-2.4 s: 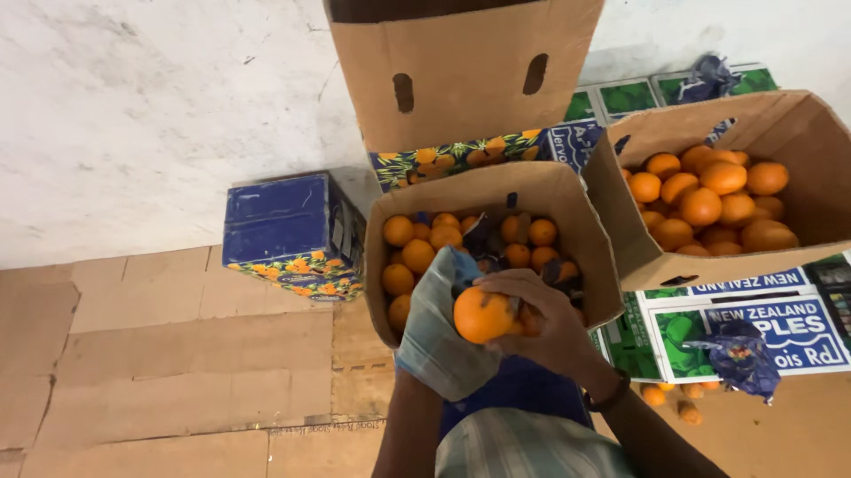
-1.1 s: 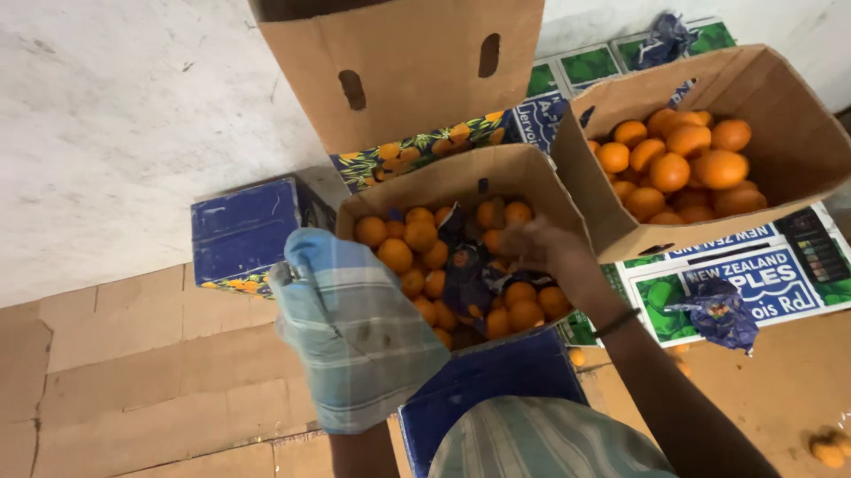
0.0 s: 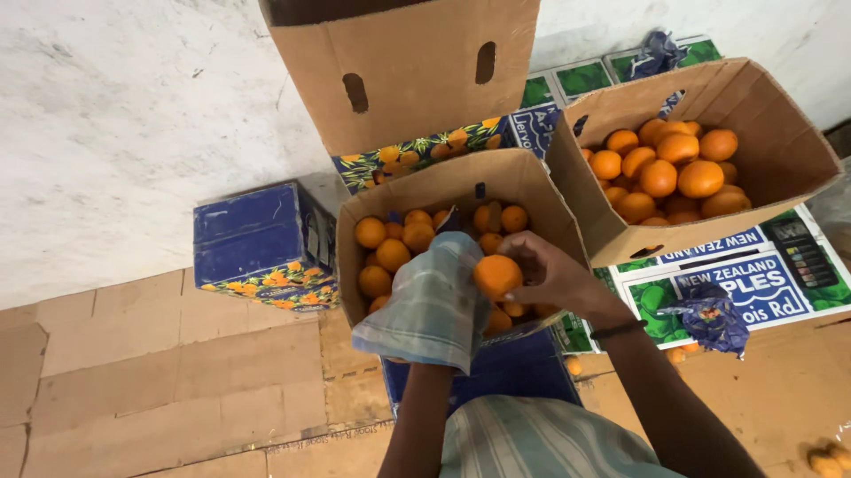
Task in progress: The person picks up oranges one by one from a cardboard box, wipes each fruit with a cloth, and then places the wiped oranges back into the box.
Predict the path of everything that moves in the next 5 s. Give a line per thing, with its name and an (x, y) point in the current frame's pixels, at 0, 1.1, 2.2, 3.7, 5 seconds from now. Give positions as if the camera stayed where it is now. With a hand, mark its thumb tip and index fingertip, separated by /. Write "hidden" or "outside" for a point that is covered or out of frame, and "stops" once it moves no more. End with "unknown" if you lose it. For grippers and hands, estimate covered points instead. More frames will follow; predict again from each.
blue checked cloth: (428, 308) (434, 317) (438, 319) (397, 331) (432, 337)
orange: (497, 276) (463, 289) (462, 301) hidden hidden
left hand: (438, 257)/(455, 260) (436, 252)/(452, 262) (440, 254)/(451, 258) (381, 268)/(395, 264) (412, 279)/(425, 272)
right hand: (505, 300)/(497, 254) (471, 312)/(478, 270) (469, 303)/(461, 293) (503, 303)/(496, 278) (474, 329)/(488, 277)

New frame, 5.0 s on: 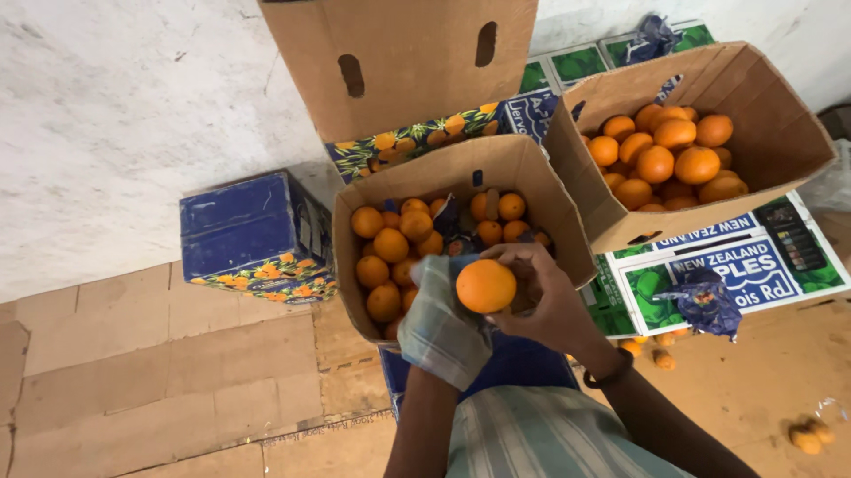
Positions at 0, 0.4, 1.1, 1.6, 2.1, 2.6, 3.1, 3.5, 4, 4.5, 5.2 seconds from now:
blue checked cloth: (441, 325) (435, 325) (422, 319) (436, 308) (423, 305) (413, 317) (406, 319) (408, 324) (411, 318) (416, 310) (410, 324)
orange: (485, 285) (469, 299) (454, 302) (462, 290) (482, 290) (671, 147) (673, 190) stops
orange: hidden hidden hidden hidden hidden hidden (439, 203) (420, 221) (469, 240) (589, 300) hidden
left hand: (419, 267)/(433, 260) (423, 246)/(457, 269) (398, 235)/(434, 245) (414, 238)/(450, 250) (463, 303)/(457, 288) (362, 259)/(416, 280) (369, 272)/(397, 298) (374, 270)/(395, 302) (370, 264)/(402, 296) (392, 269)/(414, 276) (401, 270)/(412, 282)
right hand: (487, 317)/(500, 264) (473, 331)/(465, 274) (462, 331)/(458, 287) (464, 323)/(468, 273) (477, 319)/(491, 267) (694, 168)/(657, 156) (464, 211)/(457, 208) (419, 241)/(412, 209) (474, 254)/(469, 217) (603, 314)/(593, 272) (402, 251)/(386, 226)

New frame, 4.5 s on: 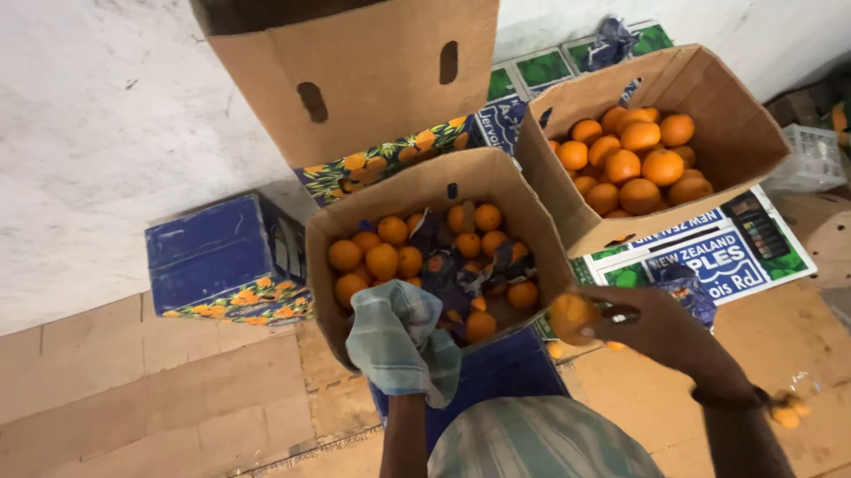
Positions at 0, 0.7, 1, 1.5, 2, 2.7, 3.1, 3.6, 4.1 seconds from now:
blue checked cloth: (400, 340) (396, 357) (393, 355) (398, 336) (408, 333) (413, 351) (425, 362) (412, 351) (402, 333)
orange: (382, 260) (378, 265) (386, 257) (429, 324) (436, 326) (457, 319) (452, 339) (552, 221) (605, 180)
left hand: (373, 300)/(396, 305) (382, 301)/(394, 313) (369, 294)/(382, 298) (387, 276)/(398, 271) (407, 293)/(416, 291) (386, 288)/(406, 296) (419, 280)/(436, 289) (378, 288)/(402, 297) (362, 289)/(384, 286)
right hand: (587, 329)/(573, 287) (383, 274)/(365, 250) (396, 275)/(381, 240) (435, 353)/(416, 297) (444, 352)/(428, 295) (453, 350)/(462, 286) (458, 360)/(442, 322) (543, 248)/(563, 209) (463, 244)/(457, 228)

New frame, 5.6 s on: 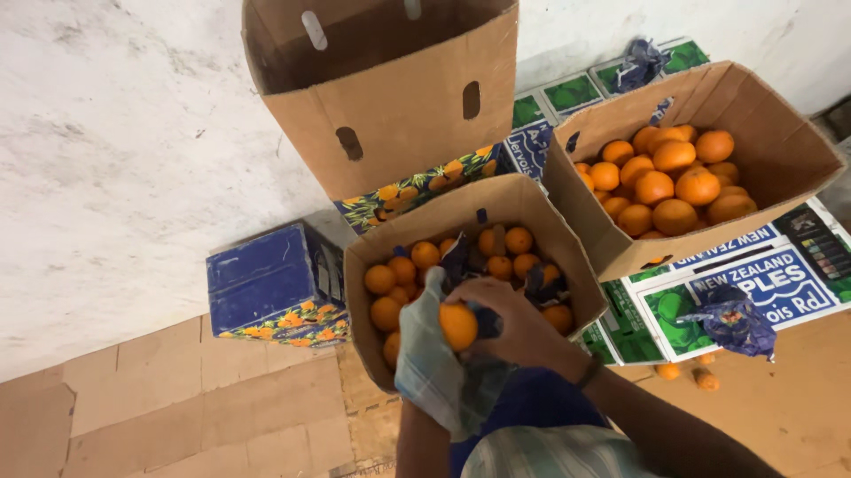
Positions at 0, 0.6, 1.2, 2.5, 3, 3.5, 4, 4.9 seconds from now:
blue checked cloth: (439, 361) (443, 357) (430, 356) (515, 313) (408, 331) (424, 338) (396, 323) (417, 261)
orange: (456, 325) (449, 308) (454, 330) (578, 217) (697, 210) stops
left hand: (432, 287)/(443, 291) (435, 284)/(452, 283) (416, 284)/(433, 275) (513, 353)/(486, 306) (438, 355)/(400, 339) (440, 365)/(409, 338) (422, 335)/(412, 319) (388, 316)/(406, 291)
right hand: (468, 356)/(454, 300) (463, 329)/(455, 271) (453, 362)/(448, 299) (616, 205)/(585, 192) (562, 233)/(535, 233) (493, 234)/(494, 227) (502, 262)/(506, 248) (433, 354)/(425, 297)

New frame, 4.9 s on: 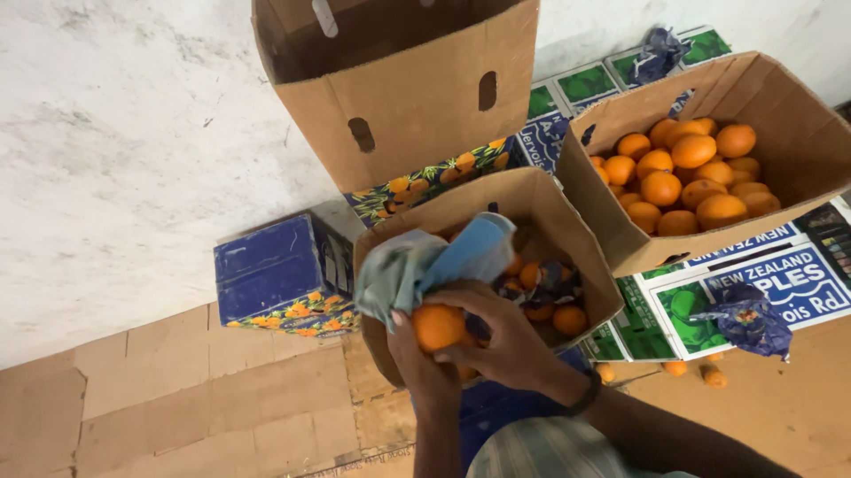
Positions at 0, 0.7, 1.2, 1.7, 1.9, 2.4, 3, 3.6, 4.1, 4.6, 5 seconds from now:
blue checked cloth: (425, 263) (468, 311) (421, 338) (449, 344) (441, 345) (474, 331) (453, 350) (438, 356) (443, 343) (439, 318) (467, 320)
orange: (437, 327) (449, 338) (456, 345) (478, 343) (475, 351) (502, 314) (537, 265) (640, 197) stops
orange: hidden hidden hidden hidden hidden hidden hidden hidden hidden (469, 247) (482, 315)
left hand: (395, 318)/(414, 293) (460, 318)/(433, 289) (409, 312)/(421, 306) (446, 327)/(452, 308) (428, 333)/(437, 321) (457, 319)/(463, 304) (404, 303)/(421, 297) (398, 322)/(387, 303) (387, 318)/(391, 306) (397, 295)/(418, 280) (437, 297)/(459, 284)
right hand: (440, 359)/(433, 301) (468, 331)/(466, 278) (476, 368)/(454, 314) (471, 373)/(464, 312) (489, 386)/(465, 328) (495, 367)/(482, 329) (538, 294)/(527, 254) (491, 242)/(491, 232) (492, 255)/(496, 240) (462, 269)/(456, 226) (477, 346)/(454, 288)

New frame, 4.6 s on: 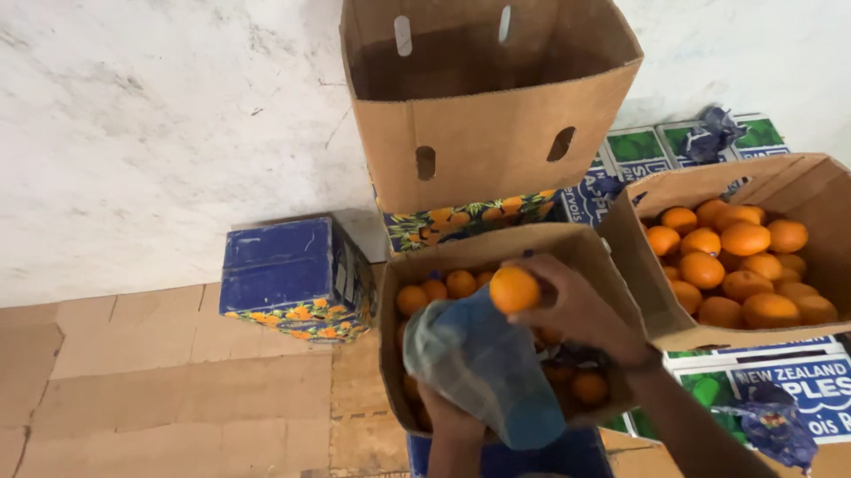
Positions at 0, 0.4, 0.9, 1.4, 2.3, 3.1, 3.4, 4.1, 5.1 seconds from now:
blue checked cloth: (479, 361) (506, 368) (518, 420) (485, 411) (482, 407) (472, 405) (462, 405) (413, 424) (505, 438)
orange: (515, 289) (521, 369) (503, 386) (490, 394) (504, 413) (709, 290) stops
orange: hidden hidden hidden (466, 299) (466, 299) (466, 299) (466, 299) (448, 306) (504, 401)
left hand: (440, 328)/(462, 316) (480, 339)/(502, 328) (481, 356)/(502, 348) (452, 354)/(467, 341) (459, 378)/(473, 374) (396, 360)/(415, 342) (387, 381)/(403, 363) (377, 409)/(394, 381) (462, 375)/(485, 362)
right hand: (514, 317)/(512, 269) (523, 406)/(513, 339) (521, 448)/(521, 372) (493, 429)/(489, 383) (506, 448)/(491, 402) (587, 318)/(571, 292) (466, 296)/(465, 275) (450, 313)/(439, 293) (512, 455)/(512, 387)

